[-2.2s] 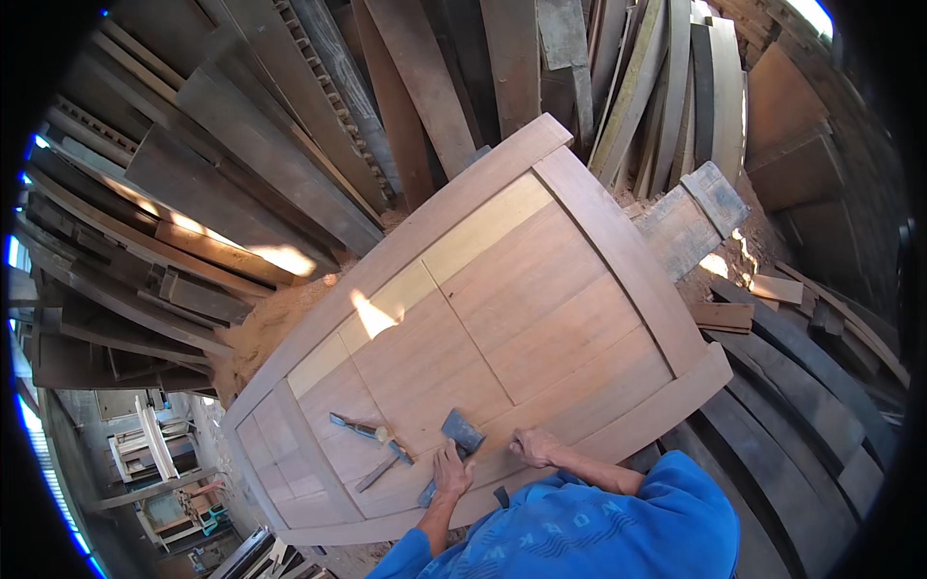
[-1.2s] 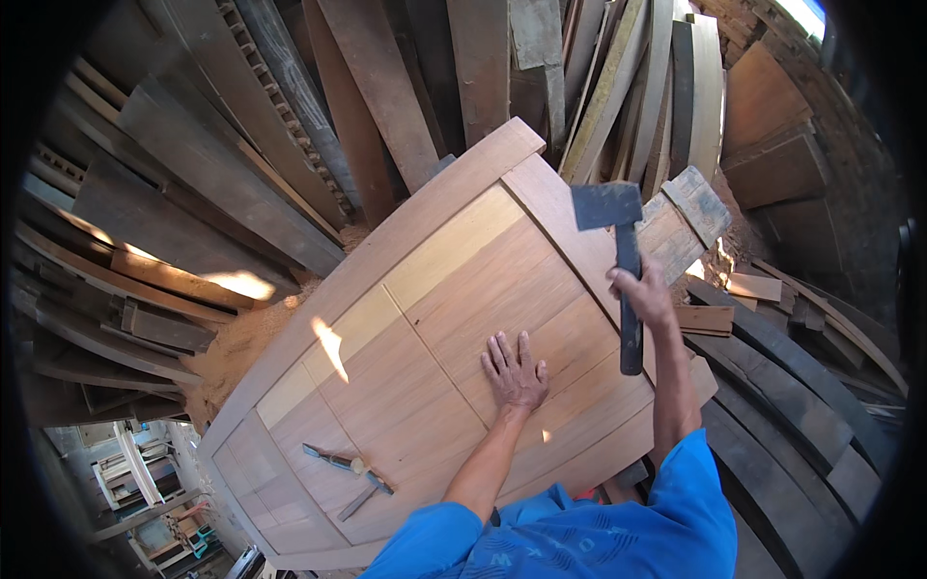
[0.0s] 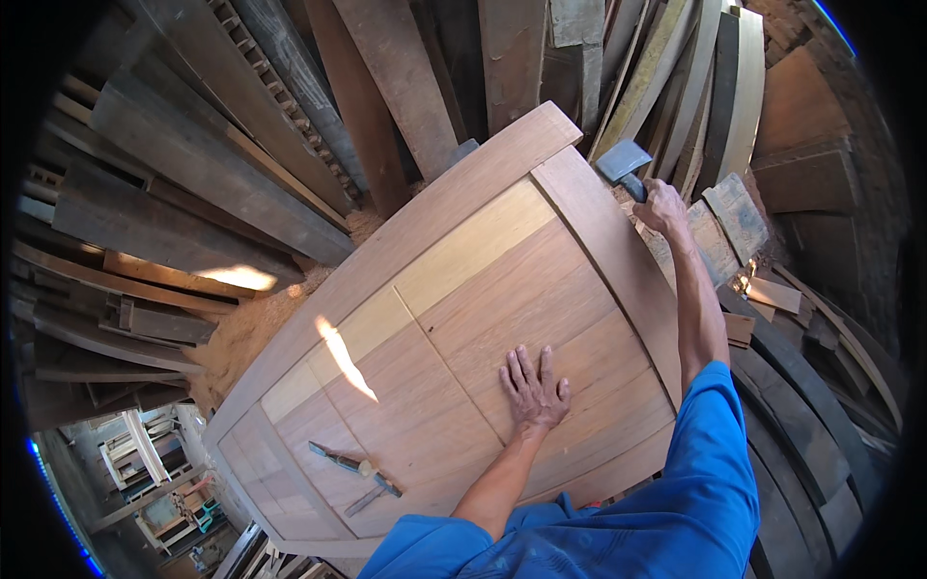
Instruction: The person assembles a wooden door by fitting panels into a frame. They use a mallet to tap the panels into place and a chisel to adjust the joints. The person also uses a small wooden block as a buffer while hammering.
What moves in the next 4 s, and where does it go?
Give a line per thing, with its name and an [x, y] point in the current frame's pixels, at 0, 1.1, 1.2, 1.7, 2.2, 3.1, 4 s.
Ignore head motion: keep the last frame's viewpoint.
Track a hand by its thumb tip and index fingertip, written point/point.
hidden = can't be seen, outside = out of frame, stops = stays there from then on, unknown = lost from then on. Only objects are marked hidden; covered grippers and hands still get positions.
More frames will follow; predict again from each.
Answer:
dark wooden mallet: [634, 184] [651, 255] [644, 289] [608, 408] [590, 416] [588, 417] [587, 429]
right hand: [641, 207]/[644, 188] [648, 281]/[658, 267] [639, 313]/[649, 298] [598, 429]/[615, 406] [570, 447]/[599, 427] [569, 442]/[594, 429] [605, 443]/[620, 429]

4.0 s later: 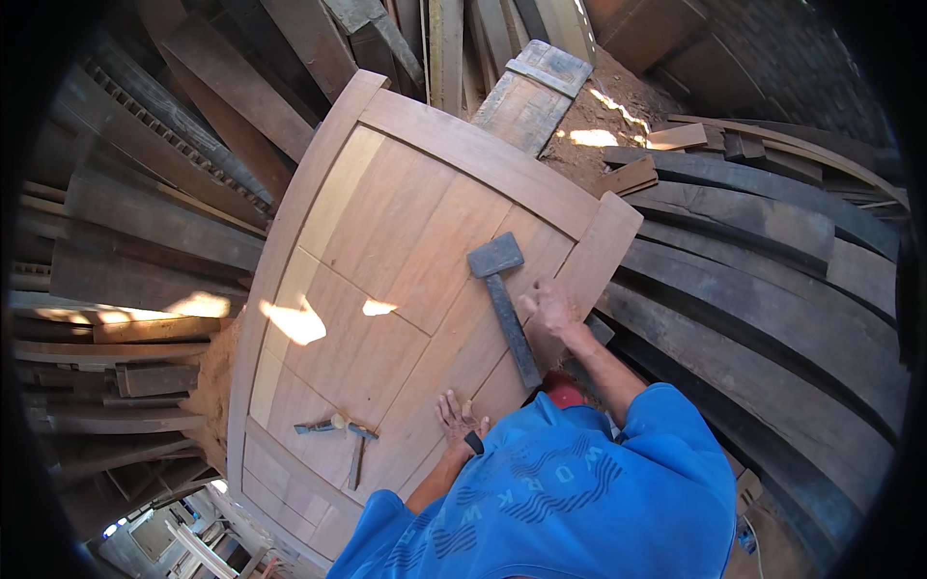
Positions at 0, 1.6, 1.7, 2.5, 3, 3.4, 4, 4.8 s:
dark wooden mallet: [503, 297] [558, 270] [559, 268] [593, 309] [632, 312] [627, 312] [520, 308] [503, 312]
right hand: [526, 302]/[540, 287] [567, 296]/[566, 266] [569, 293]/[569, 264] [594, 319]/[588, 299] [634, 294]/[623, 294] [630, 293]/[620, 293] [521, 326]/[522, 322] [509, 316]/[526, 309]

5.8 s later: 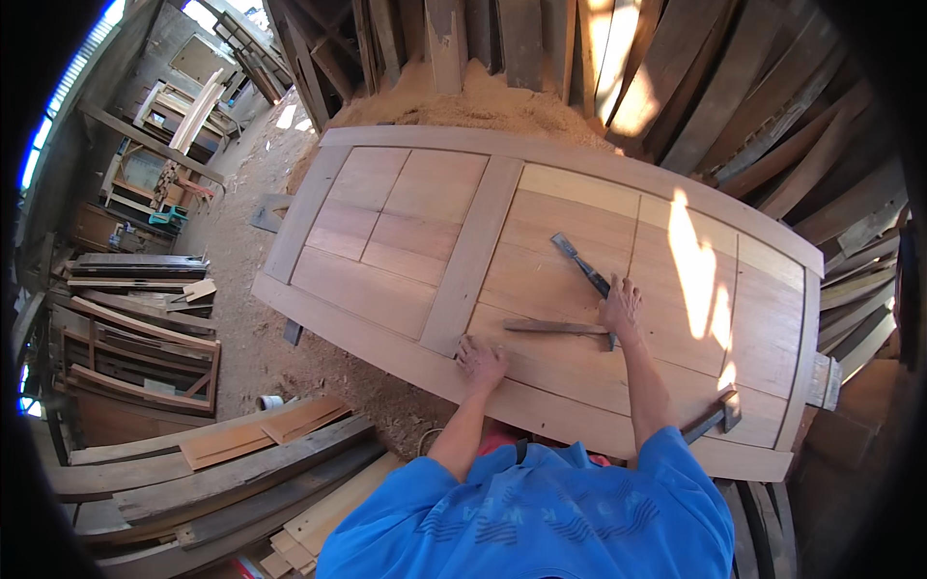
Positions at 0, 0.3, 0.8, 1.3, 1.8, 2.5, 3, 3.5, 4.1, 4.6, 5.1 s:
dark-handled chisel: [582, 265] [579, 262] [527, 241] [512, 229] [476, 193] hidden hidden [531, 249] [558, 278] stops
left hand: [498, 351]/[475, 339] [497, 357]/[479, 341] [502, 381]/[496, 362] [505, 381]/[500, 363] [507, 382]/[501, 363] [507, 382]/[501, 363] [507, 381]/[500, 363] [503, 383]/[498, 367] [469, 331]/[466, 332] [458, 319]/[452, 303] [511, 337]/[496, 303]
right hand: [606, 302]/[617, 275] [602, 297]/[608, 282] [554, 258]/[553, 253] [531, 234]/[532, 232] [479, 206]/[481, 205] [477, 200]/[481, 202] [478, 198]/[481, 199] [546, 256]/[559, 253] [609, 307]/[622, 296] [632, 401]/[662, 393] [617, 396]/[650, 393]

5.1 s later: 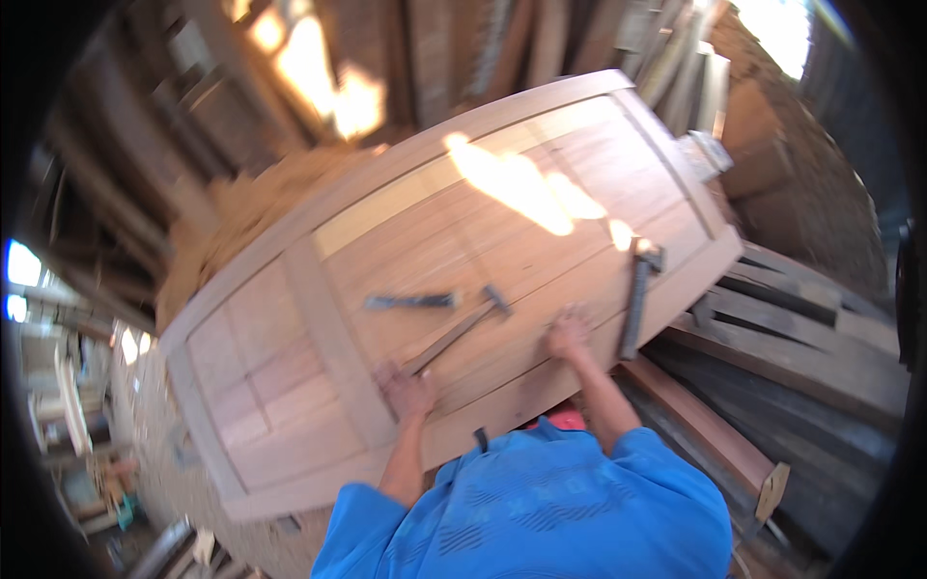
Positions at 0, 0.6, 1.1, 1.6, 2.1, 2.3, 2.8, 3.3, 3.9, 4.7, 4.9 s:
left hand: [426, 375]/[390, 362] [471, 363]/[424, 372] [509, 324]/[450, 345] [492, 336]/[441, 355] [485, 337]/[439, 356] [487, 335]/[441, 352] [489, 328]/[432, 351] [513, 326]/[455, 340] [554, 389]/[523, 350] [549, 408]/[533, 362] [545, 408]/[534, 369]
right hand: [549, 335]/[571, 307] [631, 256]/[648, 247] [657, 256]/[675, 248] [655, 260]/[674, 251] [654, 258]/[674, 249] [654, 256]/[674, 248] [653, 255]/[673, 248] [659, 252]/[673, 248] [625, 282]/[652, 262] [621, 286]/[642, 274] [544, 294]/[548, 266]

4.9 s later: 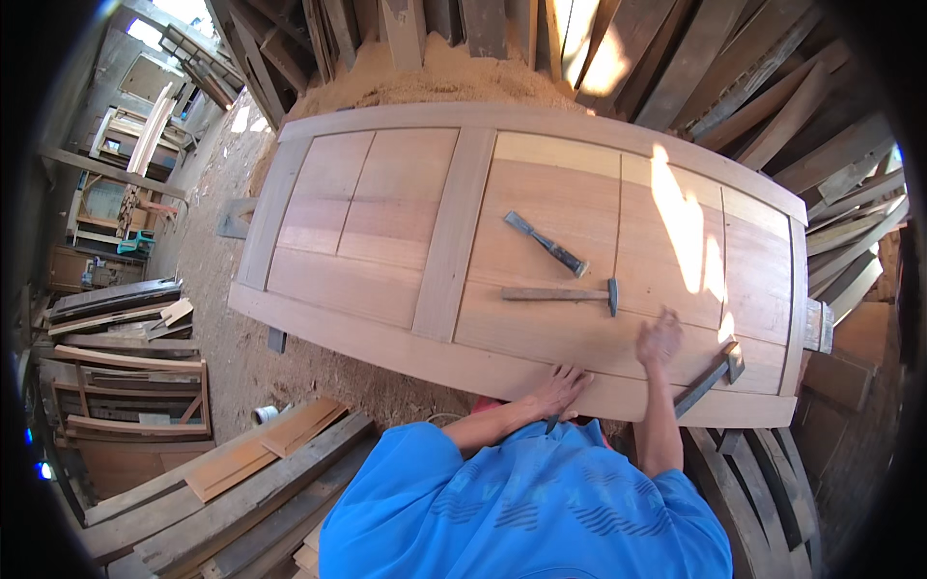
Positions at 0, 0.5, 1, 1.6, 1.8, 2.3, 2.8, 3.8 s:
dark wooden mallet: [713, 376] [713, 376] [713, 376] [713, 376] [717, 373] [712, 380] [655, 142] [540, 74]
dark-handled chisel: [546, 243] [540, 245] [573, 361] [593, 338] stops
left hand: [571, 415]/[591, 376] [500, 354]/[504, 320] [490, 353]/[507, 310] [493, 351]/[507, 306] [496, 354]/[491, 311] [476, 329]/[484, 348] [505, 314]/[501, 311] [539, 219]/[513, 198]
right hand: [644, 325]/[664, 307] [568, 283]/[575, 272] [564, 394]/[580, 391] [635, 358]/[642, 358] [692, 360]/[699, 367] [718, 366]/[728, 367] [661, 193]/[669, 185] [558, 95]/[552, 88]

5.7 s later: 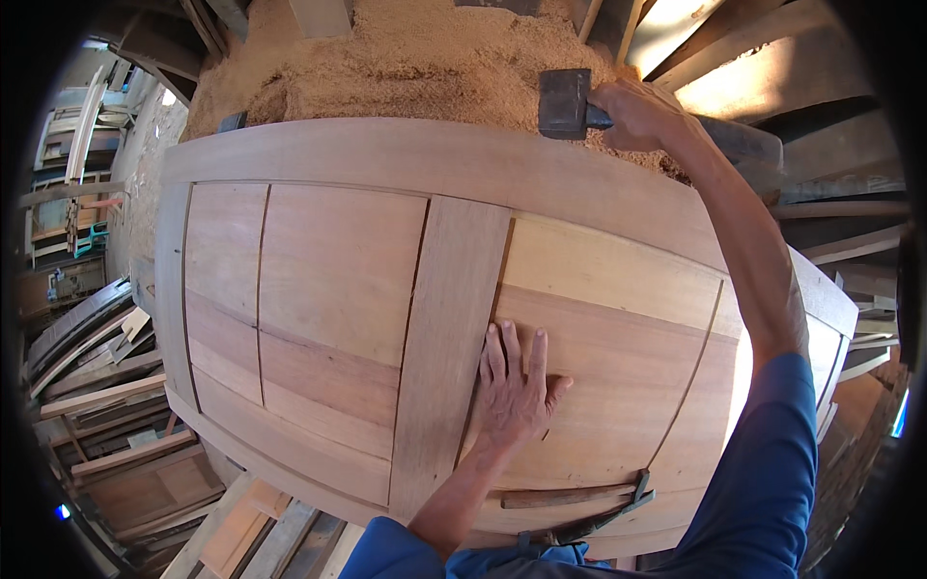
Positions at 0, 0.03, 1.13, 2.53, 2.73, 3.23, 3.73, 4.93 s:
dark wooden mallet: [623, 119] [622, 117] [629, 77] [624, 83] [602, 104] [598, 95] [602, 92] [609, 118]
right hand: [612, 132]/[602, 112] [612, 128]/[602, 109] [618, 90]/[606, 61] [606, 96]/[600, 82] [596, 108]/[586, 86] [590, 103]/[580, 80] [594, 100]/[583, 77] [597, 116]/[589, 94]

